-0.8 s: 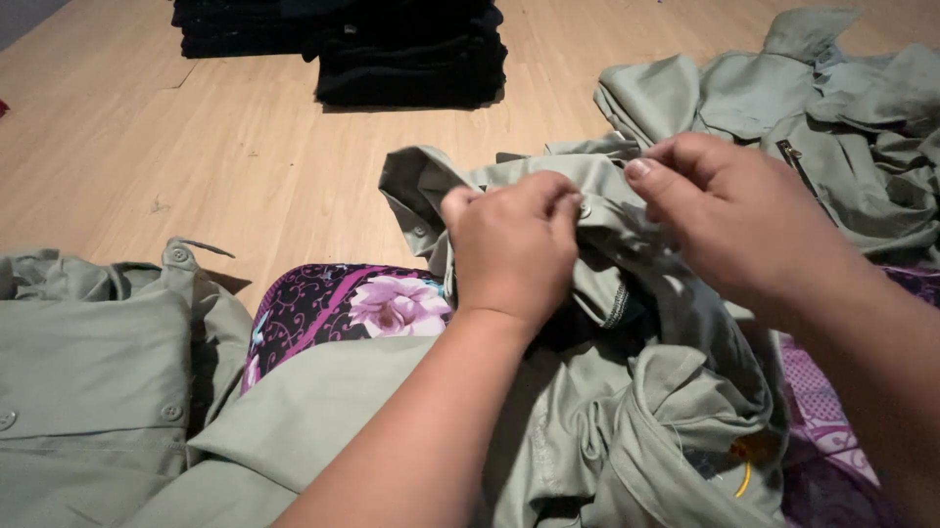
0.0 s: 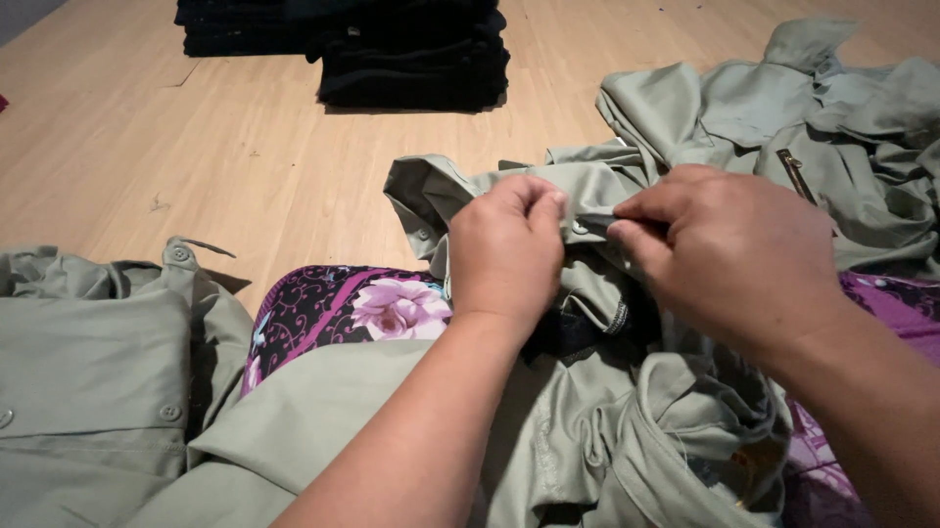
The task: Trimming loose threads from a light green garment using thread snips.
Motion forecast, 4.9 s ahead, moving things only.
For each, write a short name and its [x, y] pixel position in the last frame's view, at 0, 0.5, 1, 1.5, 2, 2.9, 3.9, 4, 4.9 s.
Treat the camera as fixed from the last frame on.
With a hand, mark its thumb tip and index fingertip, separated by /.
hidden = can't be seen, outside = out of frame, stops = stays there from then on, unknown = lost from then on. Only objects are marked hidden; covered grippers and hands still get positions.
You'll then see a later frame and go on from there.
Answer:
light green button-up shirt: [587, 352] [576, 350] [580, 349] [575, 362] [583, 347] [544, 327] [571, 327] [571, 326] [598, 335]
black thread snips: [611, 224] [652, 297] [666, 329] [630, 216] [720, 226] [674, 239] [725, 201] [728, 201] [807, 148]
left hand: [552, 198]/[556, 205] [484, 178]/[472, 153] [486, 165]/[490, 161] [612, 213]/[628, 199] [478, 163]/[459, 143] [503, 133]/[497, 132] [458, 140]/[430, 136] [456, 144]/[425, 144] [708, 291]/[724, 256]
right hand: [613, 226]/[623, 219] [656, 287]/[666, 286] [690, 321]/[692, 318] [620, 229]/[590, 173] [696, 212]/[705, 205] [629, 238]/[623, 227] [702, 210]/[701, 194] [703, 209]/[703, 191] [728, 180]/[778, 194]

